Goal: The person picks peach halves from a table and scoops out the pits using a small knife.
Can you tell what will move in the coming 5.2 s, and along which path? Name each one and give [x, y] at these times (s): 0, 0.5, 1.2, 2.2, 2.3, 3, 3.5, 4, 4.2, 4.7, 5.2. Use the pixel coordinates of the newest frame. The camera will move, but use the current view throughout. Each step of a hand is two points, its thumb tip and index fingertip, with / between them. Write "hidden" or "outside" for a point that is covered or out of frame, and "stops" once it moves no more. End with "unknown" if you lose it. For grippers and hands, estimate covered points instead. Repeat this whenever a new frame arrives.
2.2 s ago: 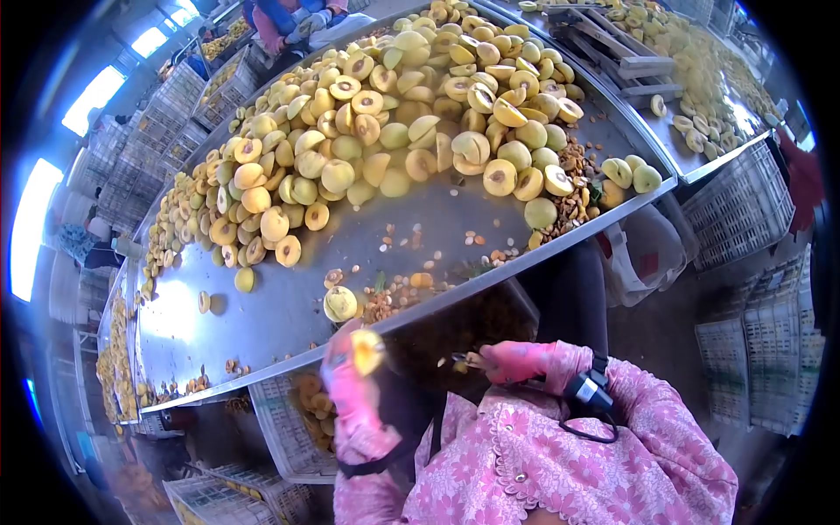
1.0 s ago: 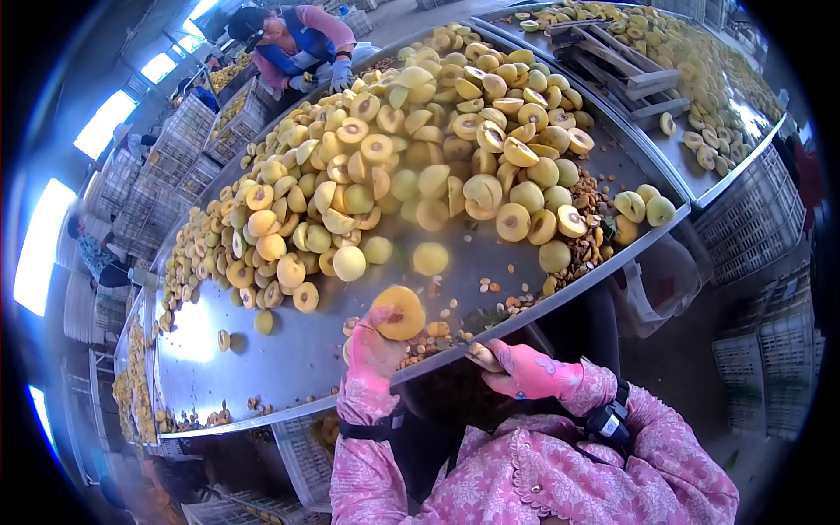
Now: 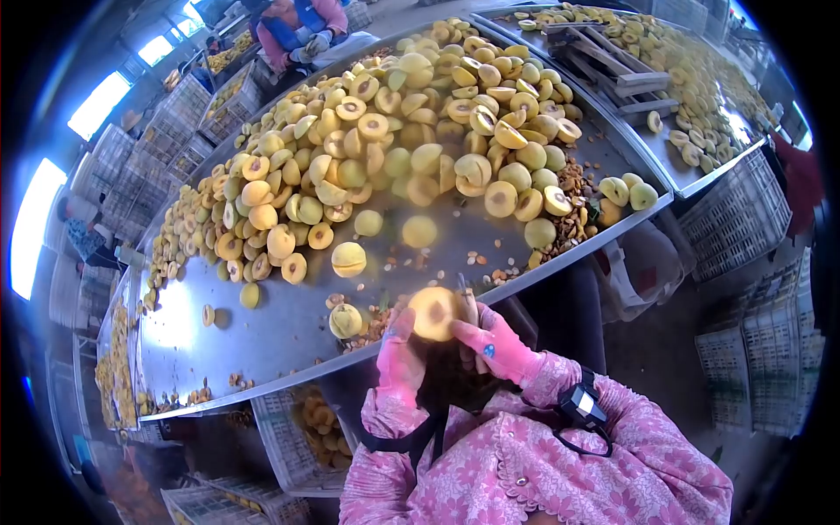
small pitting knife: [467, 304] [454, 340] [450, 354] [447, 349] [443, 343] [428, 373] [416, 367] [423, 371] [422, 373] stops
orange-yellow peach half: [434, 314] [425, 340] [434, 350] [419, 345] [416, 344] [405, 364] [400, 367] [401, 365] [402, 368] [403, 371] [410, 370]
left hand: [410, 310]/[425, 292] [388, 324]/[415, 304] [412, 324]/[422, 316] [422, 326]/[409, 316] [417, 327]/[405, 318] [402, 347]/[390, 341] [382, 356]/[384, 342] [403, 351]/[391, 341] [403, 355]/[392, 346] [401, 356]/[395, 348] [408, 356]/[404, 347]
right hand: [454, 320]/[451, 311] [463, 353]/[469, 353] [455, 369]/[465, 373] [454, 363]/[460, 356] [455, 361]/[461, 348] [432, 382]/[439, 380] [432, 384]/[437, 376] [429, 380]/[435, 384] [429, 378]/[430, 388] [433, 403]/[435, 400] [437, 396]/[441, 396]

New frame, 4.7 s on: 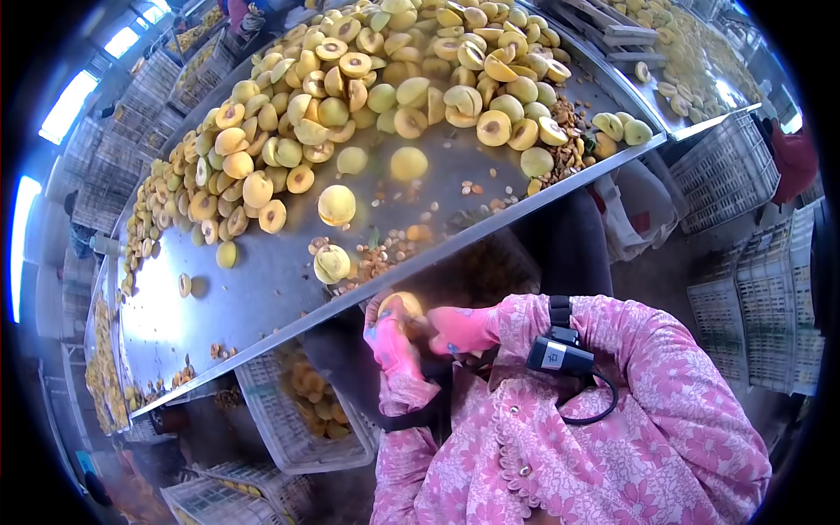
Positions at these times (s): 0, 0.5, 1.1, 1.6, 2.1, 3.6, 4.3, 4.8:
orange-yellow peach half: [402, 311] [408, 312] [411, 313] [413, 317] [411, 315] [423, 323] [411, 301] [413, 311]
left hand: [397, 296]/[389, 288] [404, 297]/[399, 288] [409, 298]/[402, 289] [410, 302]/[405, 294] [407, 302]/[399, 294] [413, 308]/[414, 299] [406, 298]/[398, 283] [392, 299]/[392, 289]

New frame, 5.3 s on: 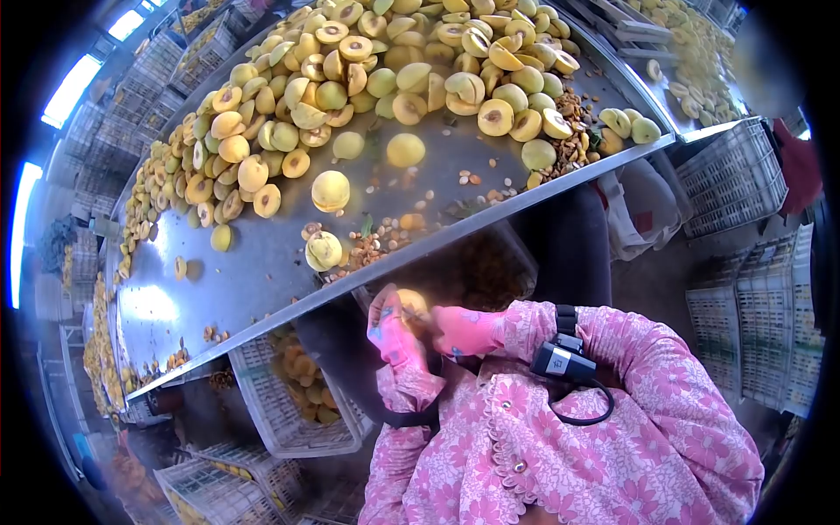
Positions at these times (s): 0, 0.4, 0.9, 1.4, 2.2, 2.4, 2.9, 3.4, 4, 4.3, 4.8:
small pitting knife: [423, 322] [416, 325] [423, 317] [431, 324] [431, 324] [442, 312] [464, 299] [470, 291] [427, 170] [436, 181] [427, 185]
orange-yellow peach half: [411, 308] [399, 308] [412, 306] [419, 310] [427, 302] [376, 308] [265, 380] hidden hidden hidden hidden
yellow peach half: [332, 198] [332, 198] [332, 198] [332, 198] [332, 198] [332, 198] [332, 198] [335, 190] [396, 206] [409, 218] [400, 222]
pale yellow peach half: [331, 189] [331, 189] [331, 189] [331, 189] [331, 189] [331, 189] [331, 189] [336, 184] [404, 200] [417, 215] [408, 217]
left hand: [390, 291]/[390, 285] [387, 293]/[385, 287] [404, 286]/[397, 277] [421, 300]/[423, 280] [401, 281]/[417, 274] [347, 290]/[369, 284] [272, 377]/[253, 363] [335, 191]/[329, 156] [417, 214]/[381, 173] [431, 225]/[396, 168] [405, 200]/[386, 187]
right hand: [435, 343]/[438, 330] [422, 346]/[432, 345] [439, 335]/[445, 339] [444, 344]/[455, 345] [438, 342]/[452, 349] [458, 342]/[453, 342] [464, 315]/[472, 305] [471, 307]/[482, 302] [413, 191]/[416, 181] [429, 206]/[423, 198] [417, 206]/[414, 207]

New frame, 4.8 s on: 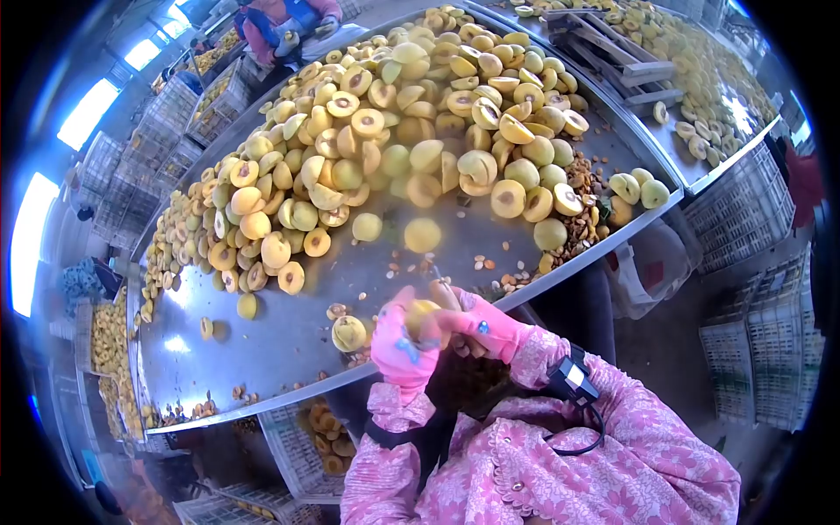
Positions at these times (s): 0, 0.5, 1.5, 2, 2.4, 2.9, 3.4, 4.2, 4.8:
small pitting knife: [444, 294] [457, 301] [455, 326] [454, 372] [452, 370] [445, 372] [437, 373] [417, 371] [428, 389]
yellow peach half: [420, 323] [386, 329] [425, 360] [426, 368] [432, 368] [429, 357] [418, 364] [401, 372] [411, 378]
pale yellow peach half: [427, 315] [478, 281] stops
left hand: [424, 308]/[406, 292] [351, 326]/[372, 301] [406, 352]/[428, 333] [394, 363]/[413, 336] [409, 361]/[414, 338] [410, 351]/[404, 338] [400, 364]/[393, 350] [385, 374]/[376, 358] [388, 373]/[395, 357]
right hand: [435, 319]/[432, 311] [462, 321]/[464, 302] [461, 348]/[453, 334] [461, 386]/[465, 389] [459, 385]/[470, 381] [444, 381]/[448, 372] [440, 389]/[449, 377] [431, 378]/[440, 378] [427, 399]/[439, 404]

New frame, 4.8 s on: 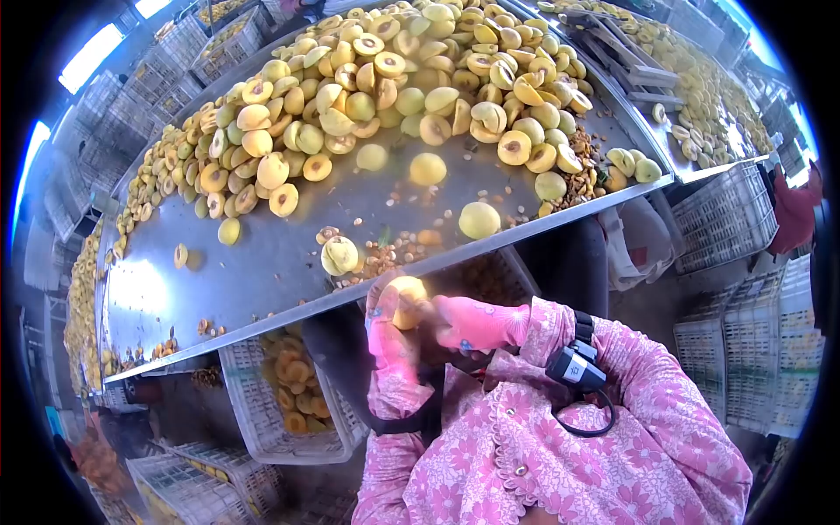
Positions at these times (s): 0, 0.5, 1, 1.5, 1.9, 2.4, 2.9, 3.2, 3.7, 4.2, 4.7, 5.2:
small pitting knife: [425, 311] [424, 329] [429, 333] [424, 340] [428, 336] [427, 313] [476, 325] [500, 299] [480, 254] [475, 265] [465, 284] [449, 302]
yellow peach half: [407, 301] [411, 311] [421, 319] [422, 318] [415, 314] [321, 365] hidden hidden hidden hidden hidden hidden
yellow peach half: [427, 169] [427, 169] [427, 169] [427, 169] [427, 169] [427, 169] [427, 169] [437, 169] [437, 255] [442, 270] [436, 284] [434, 294]
left hand: [385, 288]/[393, 274] [400, 294]/[397, 286] [419, 304]/[426, 296] [411, 305]/[420, 294] [397, 296]/[402, 289] [299, 347]/[296, 343] [437, 151]/[413, 153] [441, 152]/[444, 152] [419, 216]/[446, 219] [424, 227]/[451, 231] [427, 256]/[440, 252] [424, 270]/[419, 268]
right hand: [425, 320]/[434, 331] [434, 350]/[436, 350] [438, 355]/[451, 359] [427, 354]/[444, 358] [431, 353]/[435, 352] [436, 319]/[442, 314] [485, 338]/[488, 329] [504, 314]/[507, 311] [486, 259]/[484, 269] [484, 272]/[482, 285] [477, 304]/[478, 289] [457, 301]/[461, 313]

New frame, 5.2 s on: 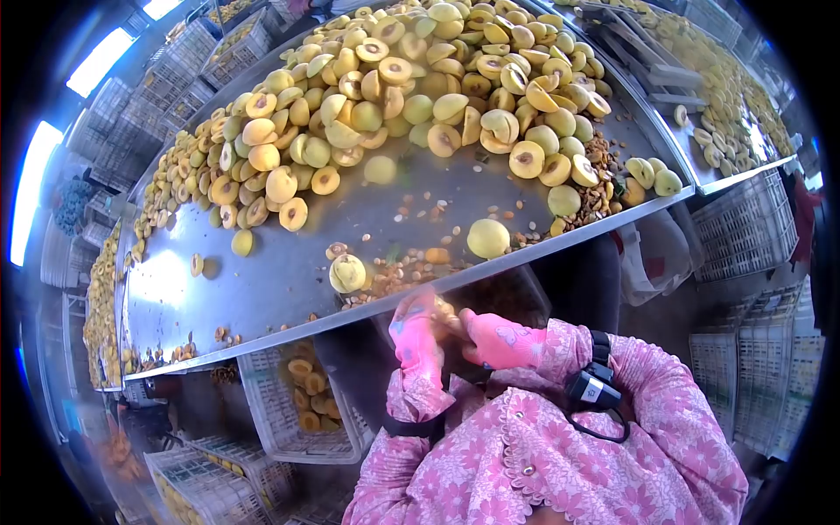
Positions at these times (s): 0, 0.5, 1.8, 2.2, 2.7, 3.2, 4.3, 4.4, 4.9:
small pitting knife: [453, 325] [451, 339] [524, 313] [494, 335] [478, 342] [472, 351] [461, 356] [450, 350] [405, 242]
pale yellow peach half: [488, 238] [488, 238] [462, 243] [454, 311] [444, 333] [451, 339] [285, 360] hidden hidden
yellow-green peach half: [345, 274] [345, 274] [345, 274] [345, 274] [345, 274] [345, 274] [345, 274] [345, 274] [383, 268]
yellow-green peach half: [354, 270] [354, 270] [354, 270] [354, 270] [354, 270] [354, 270] [354, 270] [354, 270] [396, 260]
left hand: [428, 293]/[424, 289] [429, 298]/[432, 292] [445, 225]/[472, 214] [464, 316]/[463, 277] [419, 311]/[446, 298] [440, 312]/[451, 308] [293, 343]/[265, 326] [308, 326]/[274, 298] [392, 280]/[375, 242]
right hand: [459, 326]/[464, 335] [462, 362]/[472, 364] [530, 338]/[523, 329] [502, 358]/[488, 358] [486, 365]/[493, 359] [478, 355]/[490, 354] [473, 371]/[476, 359] [461, 367]/[462, 353] [397, 261]/[404, 252]

